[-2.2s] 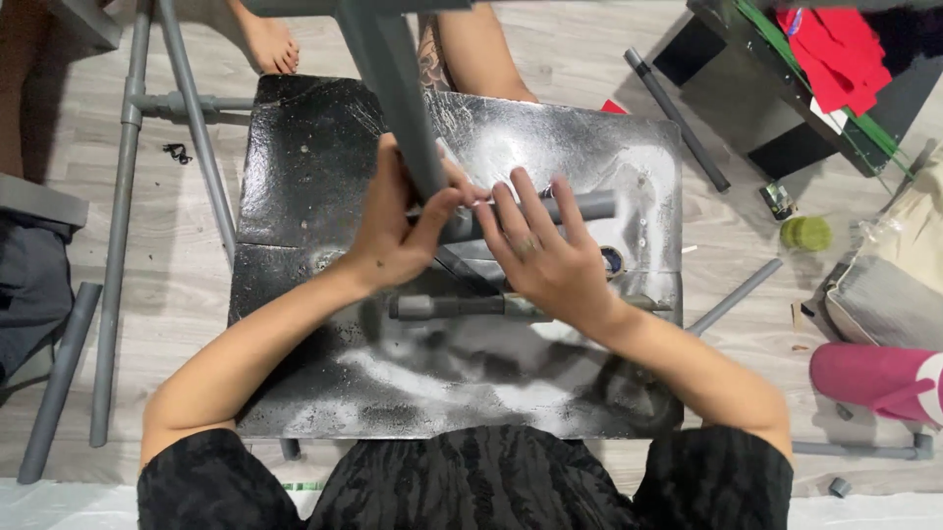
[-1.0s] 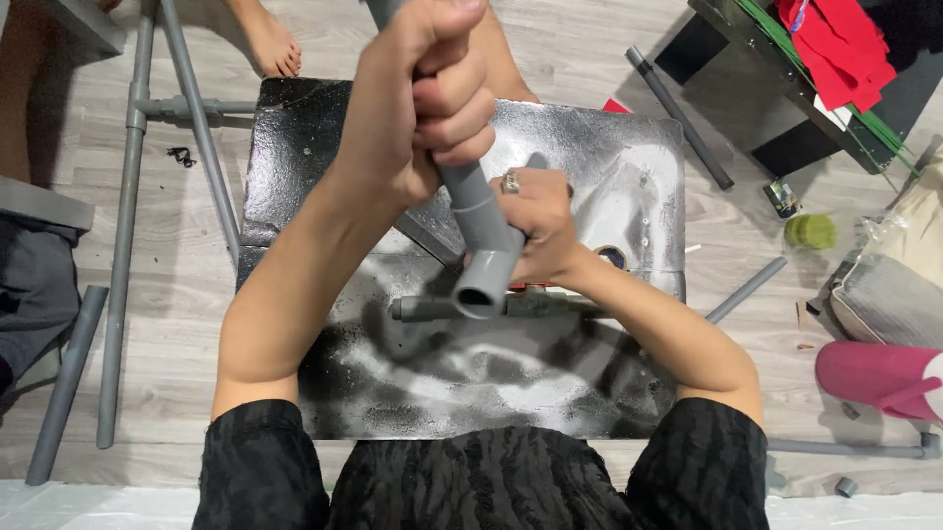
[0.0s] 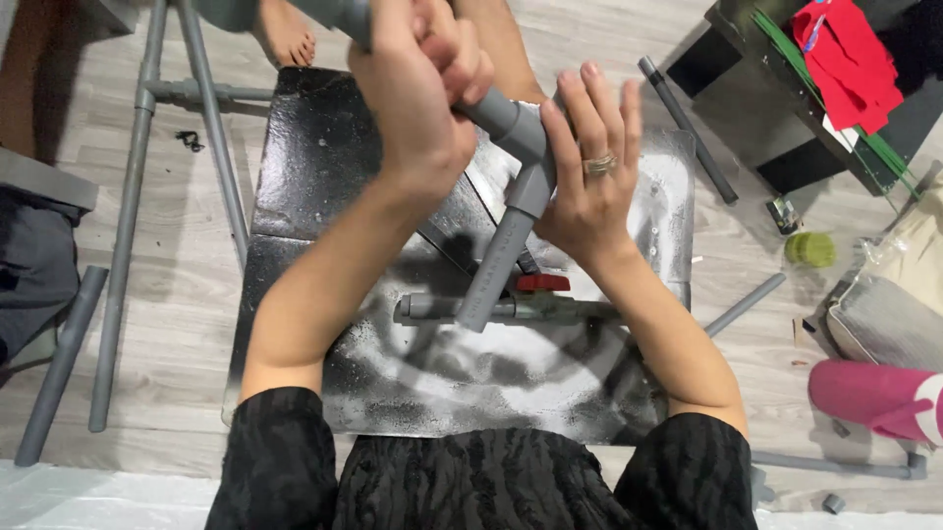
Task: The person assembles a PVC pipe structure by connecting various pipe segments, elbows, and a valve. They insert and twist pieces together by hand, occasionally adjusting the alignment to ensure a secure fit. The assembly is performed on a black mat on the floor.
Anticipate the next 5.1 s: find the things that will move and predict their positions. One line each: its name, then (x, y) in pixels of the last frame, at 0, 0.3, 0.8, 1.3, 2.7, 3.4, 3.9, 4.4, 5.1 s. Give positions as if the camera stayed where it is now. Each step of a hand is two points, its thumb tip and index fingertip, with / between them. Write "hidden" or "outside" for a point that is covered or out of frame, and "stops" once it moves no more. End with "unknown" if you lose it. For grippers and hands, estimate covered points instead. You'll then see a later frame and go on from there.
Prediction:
gray PVC pipe assembly with blue and red faucet: (346, 18) (380, 22) (330, 29) (294, 51) (510, 62) (475, 52) (467, 58) (477, 74) (571, 15)
short gray PVC pipe with tee fitting: (516, 221) (607, 218) (643, 187) (563, 169) (488, 164) (491, 154) (485, 154) (495, 161) (469, 122)
left hand: outside/(412, 39) (460, 18)/(450, 89) (404, 2)/(398, 76) (379, 22)/(391, 94) (498, 119)/(513, 91) (496, 85)/(490, 15) (481, 87)/(497, 46) (501, 110)/(500, 53) (496, 84)/(507, 8)
right hand: (527, 140)/(539, 101) (539, 197)/(521, 146) (641, 158)/(567, 170) (585, 171)/(549, 146) outside unknown

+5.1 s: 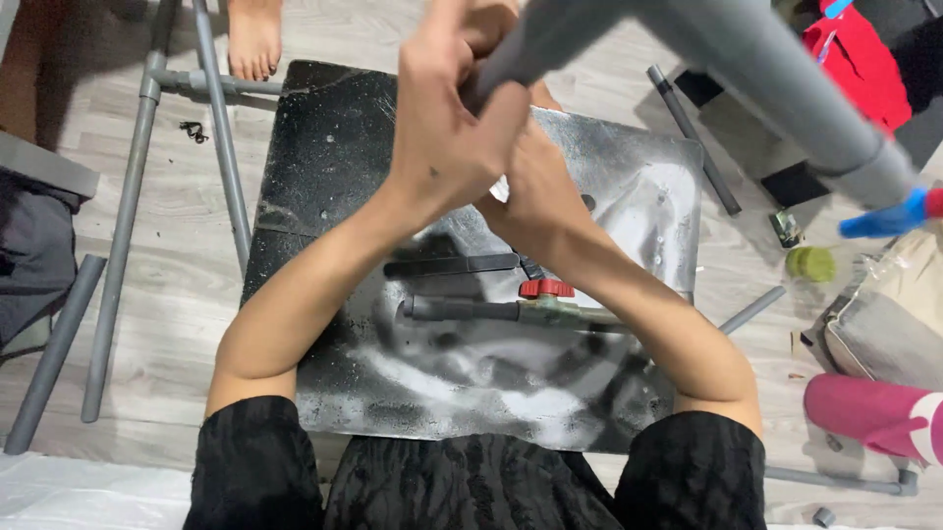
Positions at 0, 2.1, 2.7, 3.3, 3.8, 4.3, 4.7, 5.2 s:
gray PVC pipe assembly with blue and red faucet: (589, 22) (486, 53) (473, 30) (506, 6) (474, 6) (542, 16) (530, 18) (483, 15)
short gray PVC pipe with tee fitting: (479, 125) (493, 155) (471, 159) (473, 163) (471, 167) (493, 199) (487, 202) (456, 246)
pipe with red-handled ball valve: (545, 312) (545, 312) (596, 307) (682, 220) (682, 210) (718, 236) (720, 233) (702, 224)
left hand: (509, 88)/(525, 13) (503, 149)/(499, 101) (485, 148)/(488, 124) (490, 143)/(497, 133) (530, 195)/(498, 136) (550, 224)/(507, 182) (536, 220)/(495, 182) (475, 139)/(511, 89)
right hand: (472, 187)/(462, 128) (592, 393)/(586, 370) (571, 304)/(565, 276) (671, 195)/(627, 200) (648, 185)/(627, 187) (552, 214)/(567, 174) (547, 211)/(564, 185) (522, 232)/(547, 193)

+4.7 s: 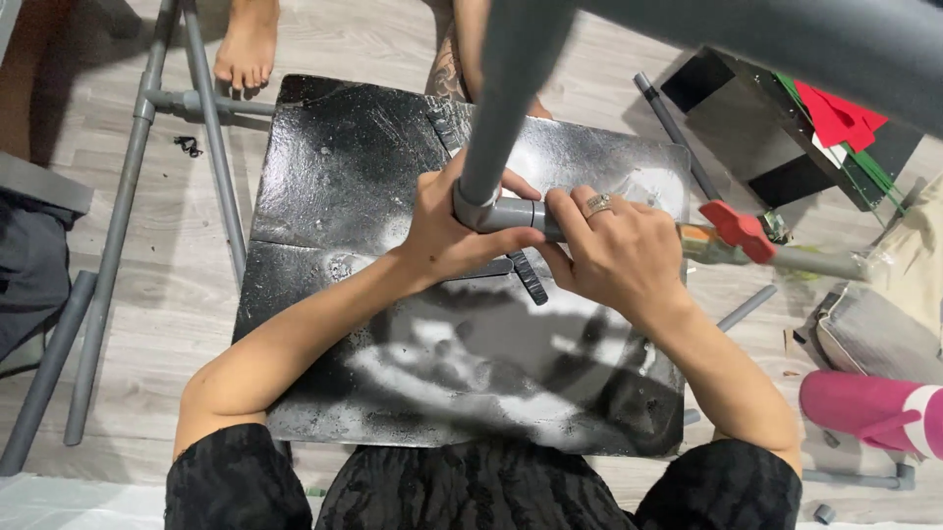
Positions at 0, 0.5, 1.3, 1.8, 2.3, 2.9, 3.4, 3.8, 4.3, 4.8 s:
gray PVC pipe assembly with blue and red faucet: (528, 37) (483, 35) (455, 50) (417, 51) (434, 49) (451, 52) (443, 61) (409, 50) (388, 58) (348, 61)
short gray PVC pipe with tee fitting: (486, 213) (457, 258) (472, 267) (471, 282) (469, 288) (459, 281) (460, 280) (440, 252) (463, 253) (508, 260)
pipe with red-handled ball valve: (715, 244) (697, 235) (686, 196) (701, 204) (707, 237) (692, 248) (689, 250) (641, 317) (619, 314) (619, 314)
left hand: (535, 231)/(494, 195) (475, 154)/(510, 106) (482, 159)/(490, 145) (490, 122)/(484, 177) (501, 131)/(491, 157) (516, 159)/(481, 185) (512, 154)/(486, 186) (476, 96)/(456, 126) (472, 118)/(458, 135) (467, 112)/(449, 150)
right hand: (545, 222)/(562, 197) (521, 243)/(545, 204) (506, 209)/(507, 213) (506, 222)/(507, 231) (507, 234)/(508, 223) (506, 254)/(529, 240) (504, 237)/(538, 225) (478, 336)/(512, 310) (475, 305)/(495, 243) (480, 273)/(477, 251)

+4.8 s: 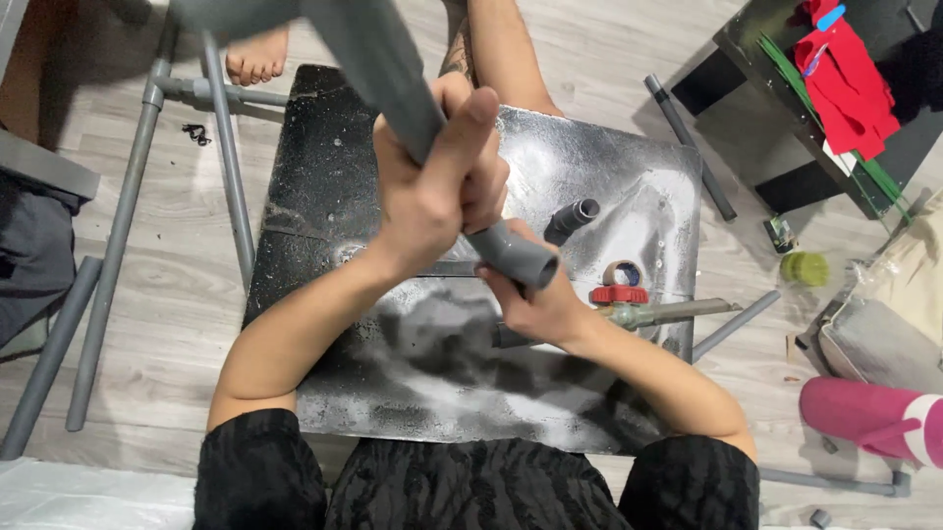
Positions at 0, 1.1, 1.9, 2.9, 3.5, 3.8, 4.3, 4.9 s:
gray PVC pipe assembly with blue and red faucet: (365, 52) (430, 77) (470, 72) (518, 43) (393, 46) (503, 81) (506, 173) (509, 139)
short gray PVC pipe with tee fitting: (516, 258) (559, 314) (555, 312) (509, 316) (416, 288) (390, 298) stops
pipe with red-handled ball valve: (622, 314) (622, 314) (622, 314) (622, 314) (632, 314) (629, 316) (623, 301) (641, 292)
left hand: (484, 107)/(464, 145) (523, 138)/(502, 167) (549, 141)/(529, 183) (544, 139)/(532, 173) (452, 145)/(442, 160) (441, 170)/(429, 200) (452, 201)/(444, 216) (457, 198)/(455, 209)
right hand: (487, 269)/(485, 247) (499, 257)/(480, 234) (515, 248)/(495, 205) (500, 244)/(498, 198) (589, 294)/(582, 281) (559, 336)/(567, 306) (550, 303)/(549, 283) (577, 288)/(564, 275)

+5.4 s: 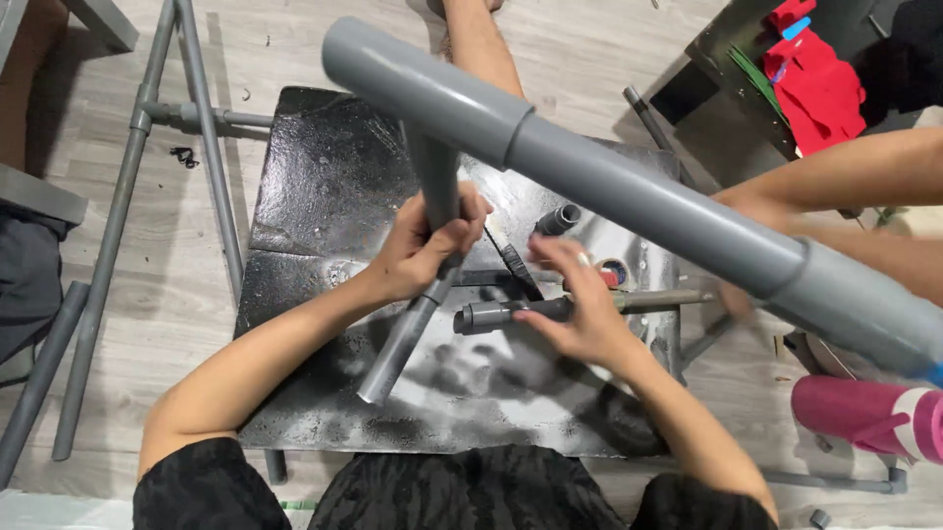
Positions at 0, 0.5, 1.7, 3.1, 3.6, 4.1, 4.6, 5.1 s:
gray PVC pipe assembly with blue and red faucet: (553, 155) (650, 168) (637, 176) (550, 114) (548, 120) (506, 162) (511, 69) (573, 121)
short gray PVC pipe with tee fitting: (407, 336) (465, 339) (419, 240) (384, 261) (370, 260) (384, 263) (376, 265) (399, 266)
pipe with red-handled ball valve: (597, 303) (607, 300) (607, 300) (657, 289) (643, 301) (653, 290) (645, 270) (658, 256)
left hand: (468, 217)/(472, 229) (574, 215)/(542, 228) (523, 239)/(490, 230) (461, 227)/(455, 232) (455, 228)/(445, 233) (461, 254)/(448, 227) (455, 284)/(417, 248) (482, 284)/(444, 217)
right hand: (518, 317)/(529, 241) (493, 278)/(479, 256) (460, 271)/(503, 248) (554, 269)/(534, 264) (539, 296)/(525, 270) (542, 265)/(551, 274) (535, 269)/(529, 254) (523, 277)/(525, 249)

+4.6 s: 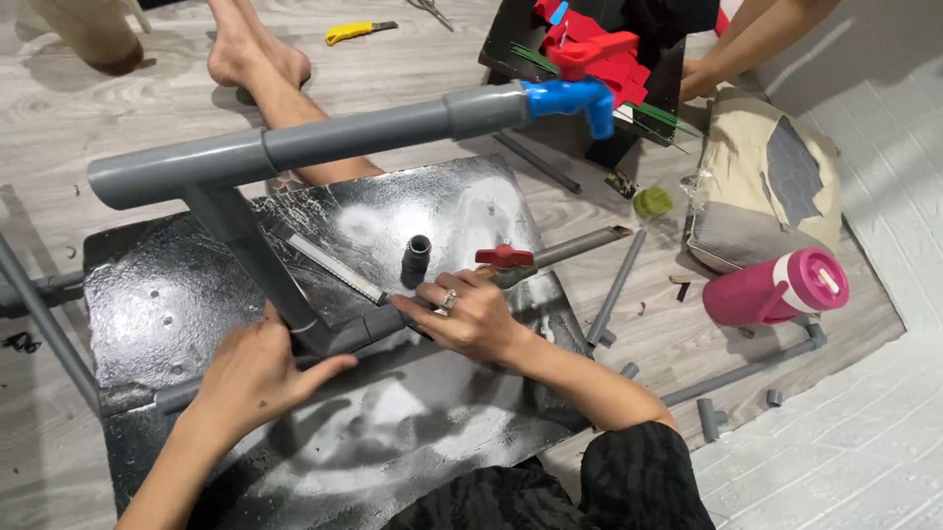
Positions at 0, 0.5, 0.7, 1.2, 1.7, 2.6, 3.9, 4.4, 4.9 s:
gray PVC pipe assembly with blue and red faucet: (317, 144) (386, 170) (328, 127) (393, 174) (278, 113) (317, 195) (307, 136) (172, 180) (98, 202)
short gray PVC pipe with tee fitting: (258, 368) (277, 360) (271, 370) (282, 371) (231, 345) (207, 331) (209, 327) (189, 328) (168, 315)
pipe with red-handled ball valve: (501, 272) (515, 253) (516, 248) (530, 252) (460, 231) (456, 277) (477, 286) (448, 250) (413, 240)
left hand: (346, 352)/(297, 334) (366, 343)/(307, 297) (364, 343)/(294, 297) (377, 349)/(310, 297) (329, 317)/(260, 274) (297, 326)/(260, 278) (307, 332)/(242, 291) (287, 305)/(212, 304) (259, 293)/(175, 290)
right hand: (412, 309)/(399, 298) (416, 317)/(406, 291) (419, 312)/(409, 293) (435, 320)/(431, 305) (425, 301)/(421, 294) (469, 272)/(461, 260) (500, 256)/(518, 273) (536, 236)/(547, 210) (539, 207)/(558, 195)

